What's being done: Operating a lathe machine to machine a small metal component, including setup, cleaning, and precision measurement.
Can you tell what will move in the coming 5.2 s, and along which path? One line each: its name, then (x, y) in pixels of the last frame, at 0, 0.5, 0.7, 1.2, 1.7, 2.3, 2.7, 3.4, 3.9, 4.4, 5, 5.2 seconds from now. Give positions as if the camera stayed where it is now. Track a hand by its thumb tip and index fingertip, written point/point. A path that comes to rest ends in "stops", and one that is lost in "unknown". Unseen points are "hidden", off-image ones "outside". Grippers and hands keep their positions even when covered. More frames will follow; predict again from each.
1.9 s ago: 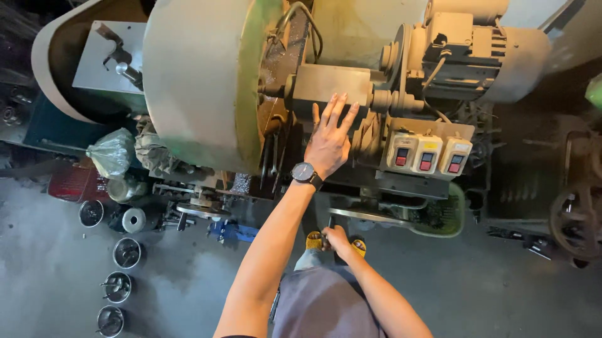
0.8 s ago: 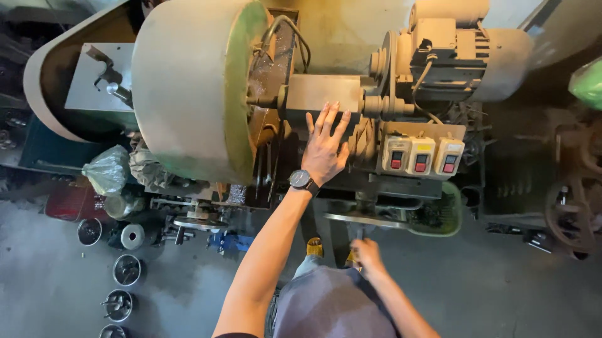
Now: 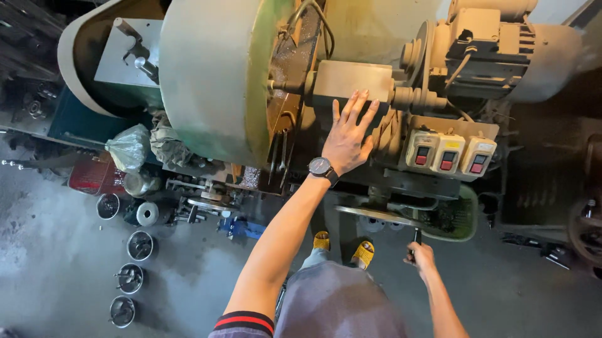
large metal handwheel with crank: (378, 216) (382, 216) (382, 216) (380, 217) (383, 215) (385, 215) (378, 216) (380, 212) (380, 212) (380, 212) (364, 236) (373, 231)
sliding grinding spindle carriage with motor: (353, 85) (353, 85) (353, 85) (353, 85) (353, 85) (353, 85) (353, 85) (353, 85) (353, 85) (353, 85) (342, 105) (360, 98)
left hand: (368, 139)/(377, 100) (365, 139)/(374, 100) (362, 138)/(371, 101) (367, 141)/(375, 101) (367, 136)/(377, 97) (365, 136)/(373, 99) (368, 136)/(376, 98) (383, 162)/(390, 135) (393, 182)/(405, 152) (405, 190)/(409, 157) (372, 149)/(371, 111) (387, 147)/(385, 106)
right hand: (408, 244)/(408, 246) (353, 233)/(353, 237) (333, 231)/(335, 234) (408, 246)/(407, 248) (383, 241)/(384, 245) (365, 239)/(363, 238) (410, 244)/(408, 246) (427, 210)/(429, 205) (418, 193)/(433, 161) (434, 189)/(447, 165) (346, 233)/(354, 224) (327, 227)/(330, 227)

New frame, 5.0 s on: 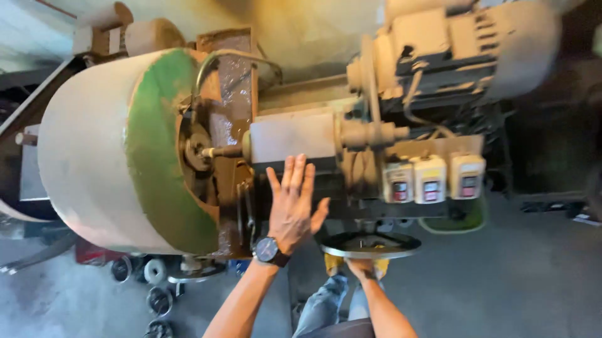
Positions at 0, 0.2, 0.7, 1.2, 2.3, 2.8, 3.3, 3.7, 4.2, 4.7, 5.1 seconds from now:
large metal handwheel with crank: (370, 245) (376, 241) (364, 241) (346, 235) stops
sliding grinding spindle carriage with motor: (293, 141) (309, 131) (309, 130) (314, 127) (310, 117) stops
grey-green hinged chuck guard: (127, 155) (127, 155) (127, 155) (127, 155) (167, 137) (73, 41) (138, 36) (174, 33) stops
short steel plug gauge: (80, 169) (80, 169) (80, 169) (80, 169) (80, 169) (80, 169) (84, 182) (88, 191) (92, 204) (165, 231) (221, 195)
left hand: (325, 199)/(309, 165) (342, 192)/(324, 154) (350, 194)/(324, 151) (351, 195)/(330, 149) (156, 223)/(100, 221) outside unknown
right hand: (349, 248)/(357, 236) (326, 250)/(332, 247) (365, 235)/(365, 231) (370, 261)/(368, 263) (215, 266)/(220, 259) (199, 236)/(203, 230) (225, 204)/(226, 189) (212, 214)/(215, 196) (178, 239)/(180, 219) (174, 242)/(175, 223) (221, 208)/(220, 194)

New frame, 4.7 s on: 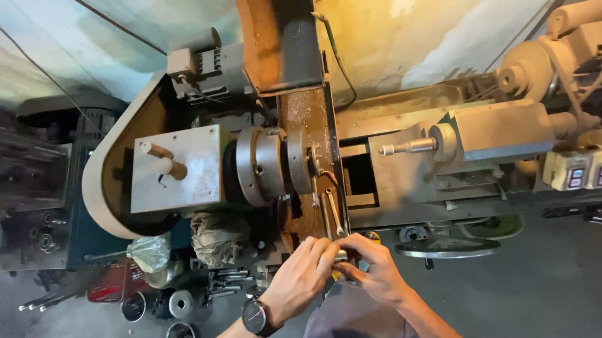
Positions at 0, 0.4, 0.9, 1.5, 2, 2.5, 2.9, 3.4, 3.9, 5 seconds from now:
round steel lathe chuck: (273, 165) (272, 149) (280, 152) (280, 146) (276, 147) (277, 146) (277, 140) (275, 145) (265, 160) (245, 157)
short steel plug gauge: (340, 254) (354, 210) (346, 173) (328, 147) (326, 146) (326, 146) (326, 146) (322, 145) (308, 151) (308, 151)
left hand: (325, 271)/(335, 241) (266, 146)/(250, 121) (256, 133)/(242, 119) (254, 126)/(242, 113) (253, 142)/(236, 125) (259, 142)/(233, 133) (257, 139)/(232, 128) (249, 149)/(230, 130) (252, 158)/(230, 143) (259, 173)/(231, 158)
right hand: (336, 266)/(338, 244) (359, 225)/(350, 210) (343, 182)/(345, 167) (328, 158)/(329, 142) (337, 130)/(329, 124) (323, 102)/(297, 119) (321, 101)/(297, 120) (330, 145)/(327, 142) (343, 252)/(359, 228) (341, 277)/(327, 271)

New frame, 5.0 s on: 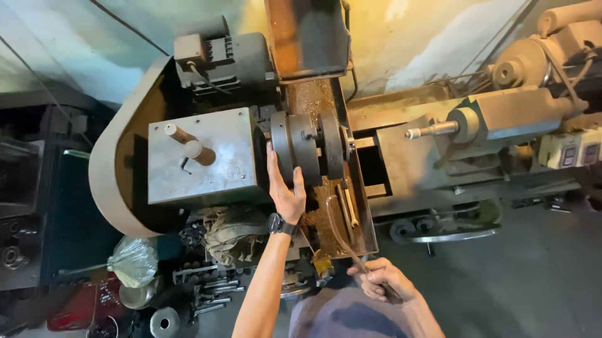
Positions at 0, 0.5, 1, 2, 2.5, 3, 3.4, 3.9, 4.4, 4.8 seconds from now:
round steel lathe chuck: (306, 147) (258, 181) stops
short steel plug gauge: (352, 144) hidden hidden hidden hidden hidden (188, 208) (112, 215) (101, 293) (101, 293)
crumpled grey-brown rag: (235, 235) (235, 235) (235, 235) hidden hidden hidden hidden hidden (122, 315) outside
metal spoon: (346, 239) (325, 206) (333, 206) hidden hidden hidden (318, 265) stops
left hand: (295, 170)/(271, 152) (345, 142)/(348, 134) (339, 149)/(341, 145) unknown
right hand: (369, 275)/(352, 272) (327, 222)/(318, 214) (336, 223)/(325, 219) unknown

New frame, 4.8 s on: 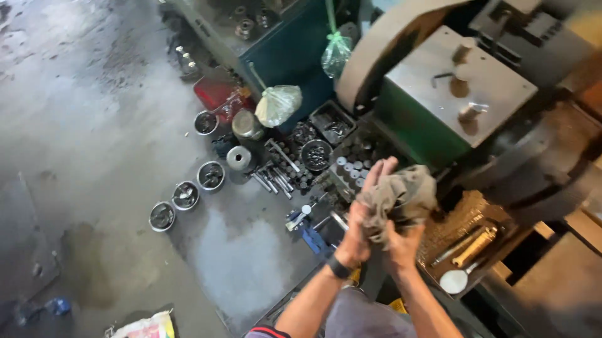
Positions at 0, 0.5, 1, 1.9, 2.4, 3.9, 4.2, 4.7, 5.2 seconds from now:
crumpled grey-brown rag: (399, 200) (409, 240) (362, 203) hidden hidden (372, 155) stops
brown sandpaper strip: hidden hidden hidden hidden hidden outside outside outside (544, 332)
left hand: (369, 201)/(377, 160) (399, 263)/(382, 215) (350, 209)/(342, 193) outside/(555, 325) outside outside outside outside (545, 330)/(544, 326)
right hand: (388, 220)/(406, 202) (427, 223)/(416, 237) (373, 228)/(369, 215) outside outside outside outside outside outside

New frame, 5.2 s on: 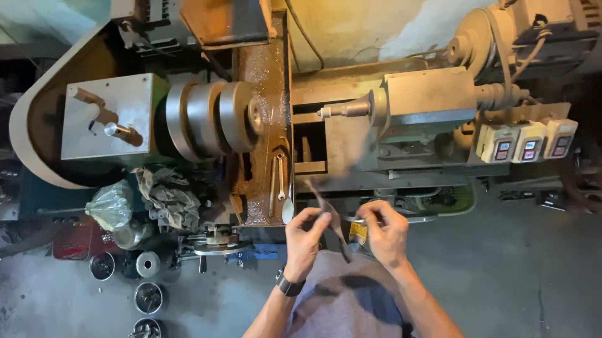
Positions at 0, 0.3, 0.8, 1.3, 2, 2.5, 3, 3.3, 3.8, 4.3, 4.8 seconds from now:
brown sandpaper strip: (330, 218) (312, 215) (319, 207) (312, 178) (294, 129) (274, 111) (265, 111) (265, 110) (271, 119) (274, 124) (285, 129)
left hand: (328, 217)/(329, 213) (320, 212)/(315, 209) (319, 218)/(312, 218) (256, 231)/(250, 220) (127, 134)/(105, 127) (136, 109)/(100, 102) (145, 100)/(105, 92) (143, 104)/(105, 95) (146, 102)/(107, 96) stops
right hand: (361, 211)/(358, 212) (379, 212)/(373, 229) (332, 217)/(326, 207) (315, 180)/(310, 175) (306, 133)/(299, 133) (281, 116)/(277, 108) (273, 122)/(266, 114) (276, 121)/(261, 110) (276, 125)/(257, 118) stops

